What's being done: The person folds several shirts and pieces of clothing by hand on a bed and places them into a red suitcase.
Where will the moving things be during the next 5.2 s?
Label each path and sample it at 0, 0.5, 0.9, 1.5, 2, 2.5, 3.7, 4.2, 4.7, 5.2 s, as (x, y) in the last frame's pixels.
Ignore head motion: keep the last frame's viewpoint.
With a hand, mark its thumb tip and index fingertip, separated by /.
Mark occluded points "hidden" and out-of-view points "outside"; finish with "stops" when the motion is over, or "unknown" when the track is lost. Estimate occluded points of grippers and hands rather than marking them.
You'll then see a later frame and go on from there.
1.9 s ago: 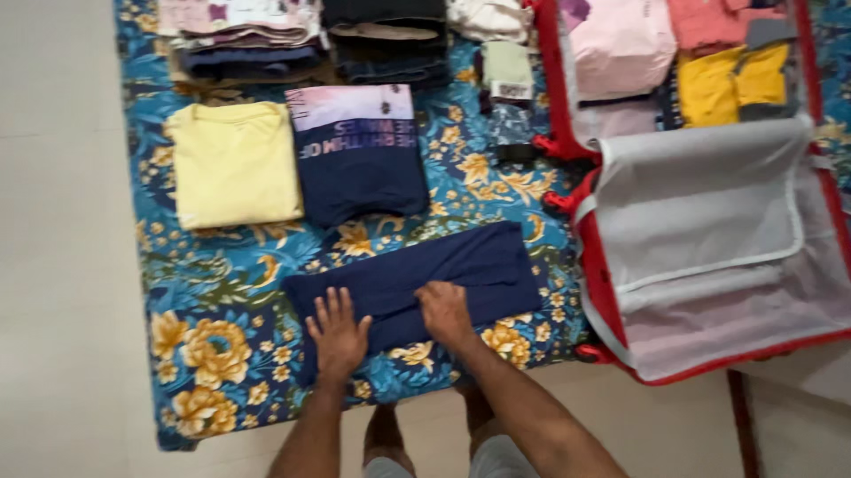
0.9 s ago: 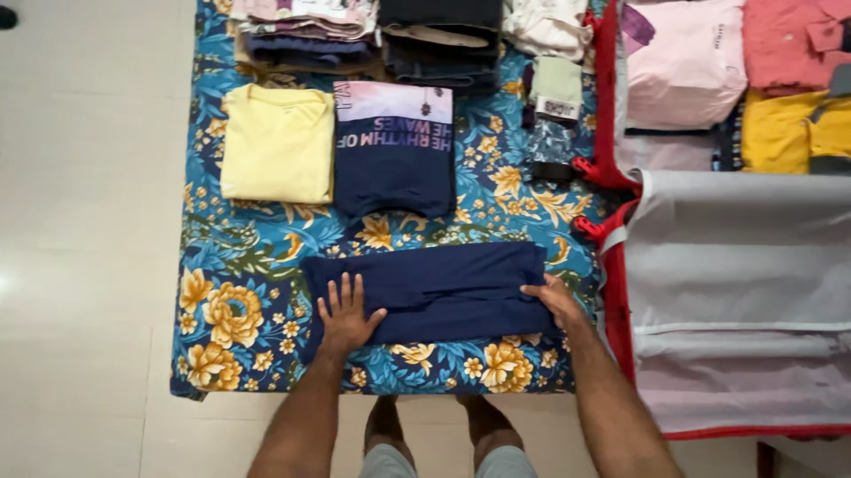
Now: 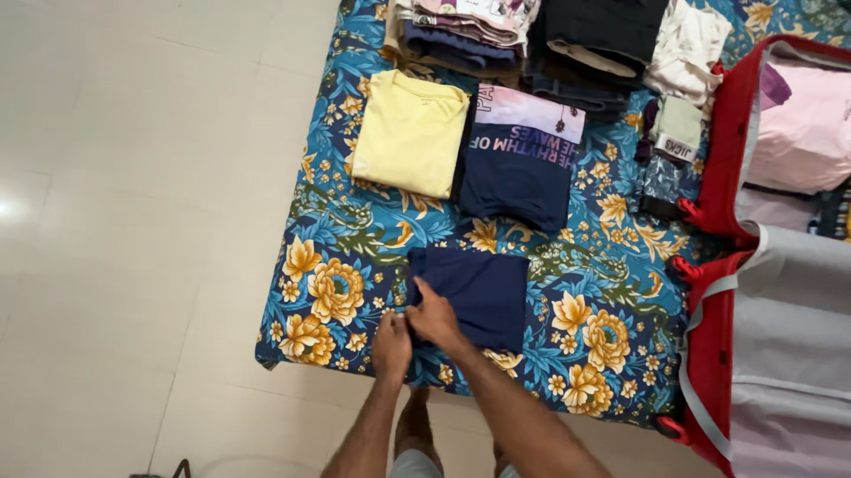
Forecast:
plain navy blue T-shirt: (468, 297) (461, 302) (502, 314) (501, 319) (499, 328) (515, 337) (535, 164) stops
left hand: (399, 313)/(396, 314) (422, 329)/(404, 319) (474, 386)/(484, 369) (470, 330)/(443, 317) (475, 332)/(462, 319) (497, 334)/(476, 308) (483, 305)/(482, 262) (599, 371)/(620, 336) (792, 456)/(847, 424) (838, 433)/outside
right hand: (412, 305)/(420, 274) (427, 266)/(422, 247) (581, 336)/(581, 327) (529, 320)/(548, 299) (526, 321)/(531, 303) (538, 332)/(537, 311) (555, 310)/(568, 281) (666, 382)/(694, 350) (824, 455)/outside outside

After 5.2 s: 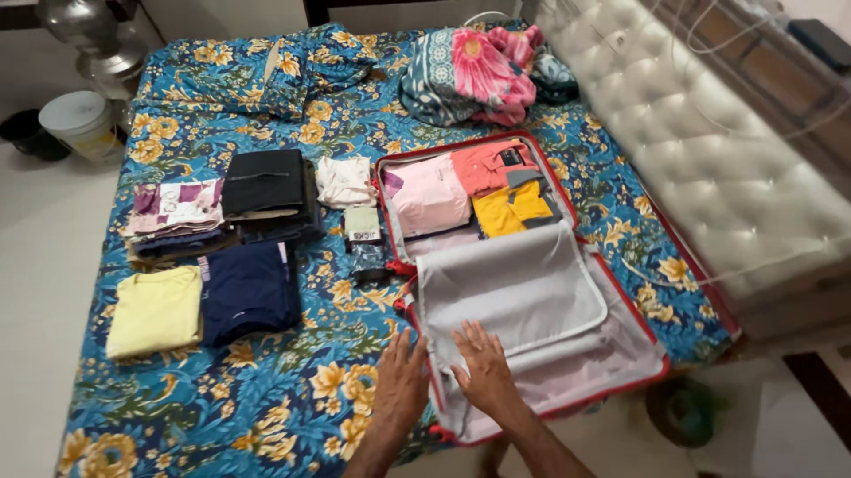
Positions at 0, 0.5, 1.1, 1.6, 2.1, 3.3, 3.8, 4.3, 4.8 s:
light pink T-shirt with purple print: (427, 197) (427, 197) (427, 197) (428, 196) (428, 200) (476, 227) (415, 378) (348, 400) (314, 378)
left hand: (425, 372)/(422, 336) (452, 309)/(442, 274) (424, 309)/(426, 279) (420, 308)/(423, 275) (420, 310)/(425, 276) (427, 296)/(417, 286) (363, 373)/(365, 366) (303, 390)/(295, 373) (294, 434)/(290, 416)
right hand: (454, 369)/(455, 332) (488, 308)/(482, 282) (482, 284)/(469, 266) (452, 214)/(475, 197) (452, 210)/(465, 205) (485, 214)/(481, 194) (462, 354)/(450, 331) (405, 393)/(403, 371) (367, 402)/(380, 377)

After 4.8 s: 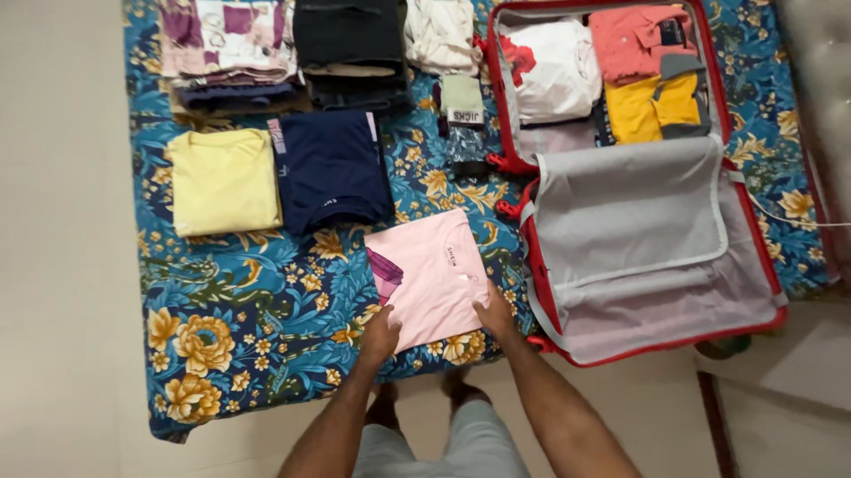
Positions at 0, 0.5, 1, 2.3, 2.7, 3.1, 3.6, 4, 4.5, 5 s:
light pink T-shirt with purple print: (428, 276) (428, 279) (412, 283) (327, 304) (325, 299) (358, 309) (370, 329) (383, 326) (385, 312) (385, 296)
left hand: (400, 321)/(392, 303) (415, 310)/(407, 297) (353, 281)/(358, 283) (274, 294)/(260, 277) (293, 288)/(298, 270) (328, 297)/(330, 281) (215, 282)/(212, 272) (352, 363)/(342, 346) (353, 320)/(324, 291) (229, 285)/(238, 278)
right hand: (471, 300)/(483, 276) (460, 289)/(463, 273) (352, 304)/(347, 280) (318, 263)/(303, 250) (341, 315)/(356, 267) (356, 301)/(370, 274) (530, 283)/(521, 277) (523, 313)/(511, 308) (546, 314)/(541, 313) (569, 255)/(562, 250)

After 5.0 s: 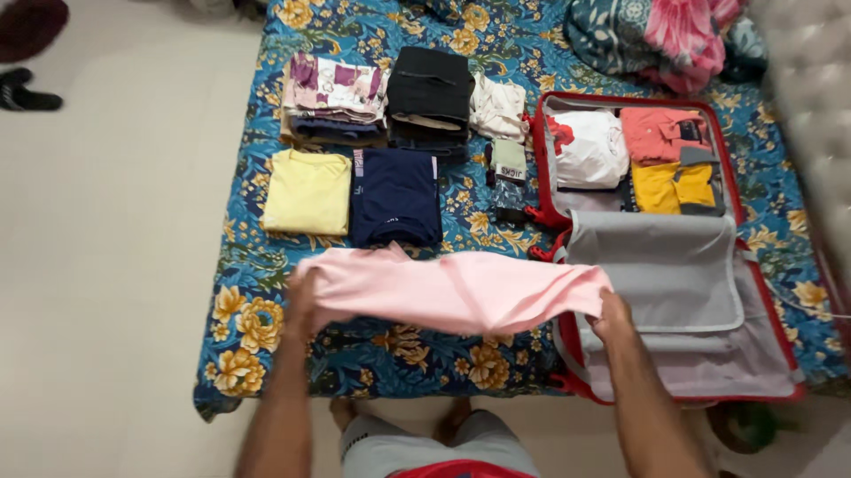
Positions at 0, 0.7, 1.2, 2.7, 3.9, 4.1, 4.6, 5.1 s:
light pink T-shirt with purple print: (449, 289) (439, 322) (437, 320) (439, 305) (456, 200) (431, 271) (407, 292) (430, 27)
left hand: (317, 266)/(322, 264) (294, 335)/(286, 329) (332, 349)/(322, 346) (295, 344)/(292, 337) (182, 236)/(194, 227) (272, 352)/(276, 351) (230, 276)/(246, 279) (269, 0)/(280, 7)
right hand: (599, 281)/(592, 278) (570, 351)/(565, 346) (571, 333)/(567, 326) (587, 355)/(576, 335) (675, 239)/(669, 229) (583, 335)/(570, 316) (609, 291)/(597, 286) outside

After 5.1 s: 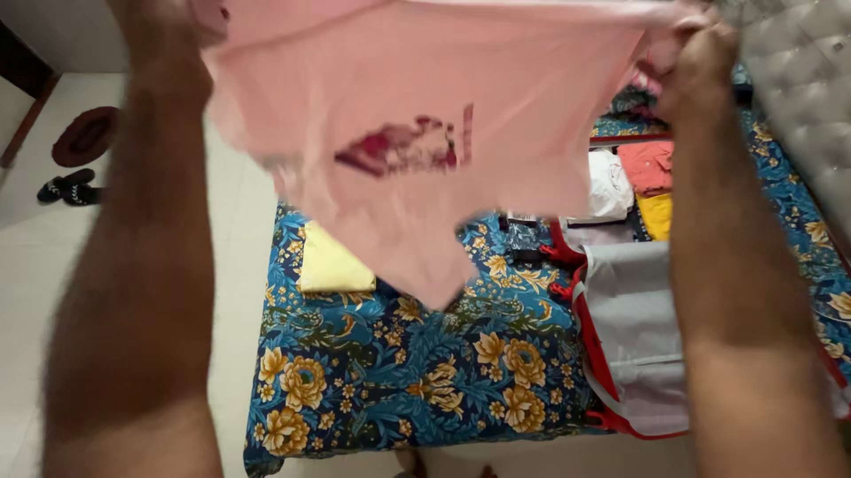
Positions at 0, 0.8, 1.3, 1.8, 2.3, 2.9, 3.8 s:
light pink T-shirt with purple print: (412, 133) (422, 302) (425, 341) (419, 292) (419, 282) (422, 279) (417, 296)
left hand: (271, 127)/(282, 130) (288, 435)/(297, 428) outside (308, 313)/(311, 296) (316, 322)/(307, 327) (293, 331)/(292, 332) (336, 321)/(328, 298)
right hand: (656, 54)/(642, 55) (566, 402)/(547, 374) (562, 452)/(548, 429) (550, 346)/(544, 344) (533, 325)/(552, 310) (558, 349)/(565, 351) (514, 326)/(507, 303)

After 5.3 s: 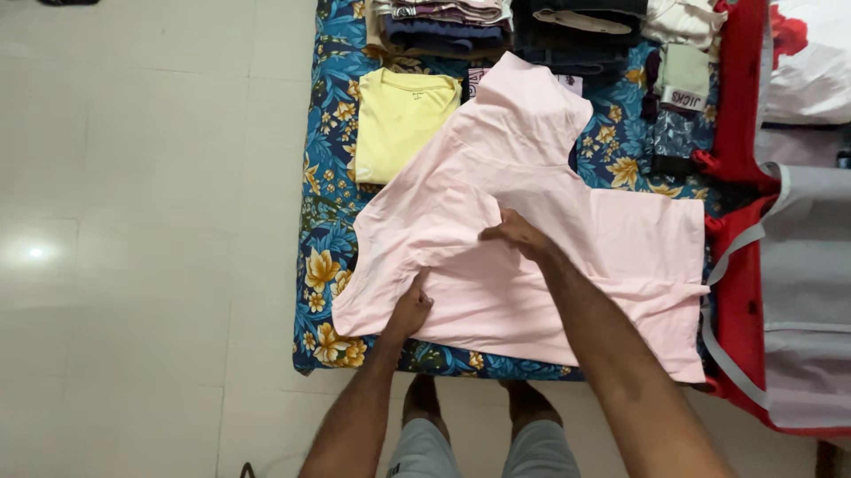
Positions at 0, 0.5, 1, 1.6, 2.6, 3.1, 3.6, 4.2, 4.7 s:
light pink T-shirt with purple print: (512, 239) (512, 249) (505, 238) (510, 241) (516, 243) (505, 236) (505, 232) (521, 296) (504, 293)
left hand: (431, 304)/(429, 271) (401, 269)/(423, 273) (419, 277)/(417, 284) (432, 292)/(400, 254) (421, 286)/(398, 256) (397, 196)/(375, 170) (393, 202)/(389, 193) (357, 215)/(364, 209) (362, 219)/(349, 222)
right hand: (484, 235)/(478, 216) (503, 329)/(495, 323) (499, 292)/(514, 294) (514, 306)/(527, 267) (511, 280)/(509, 275) (569, 91)/(580, 65) (554, 68)/(561, 69) (479, 375)/(465, 369) (593, 259)/(579, 237)

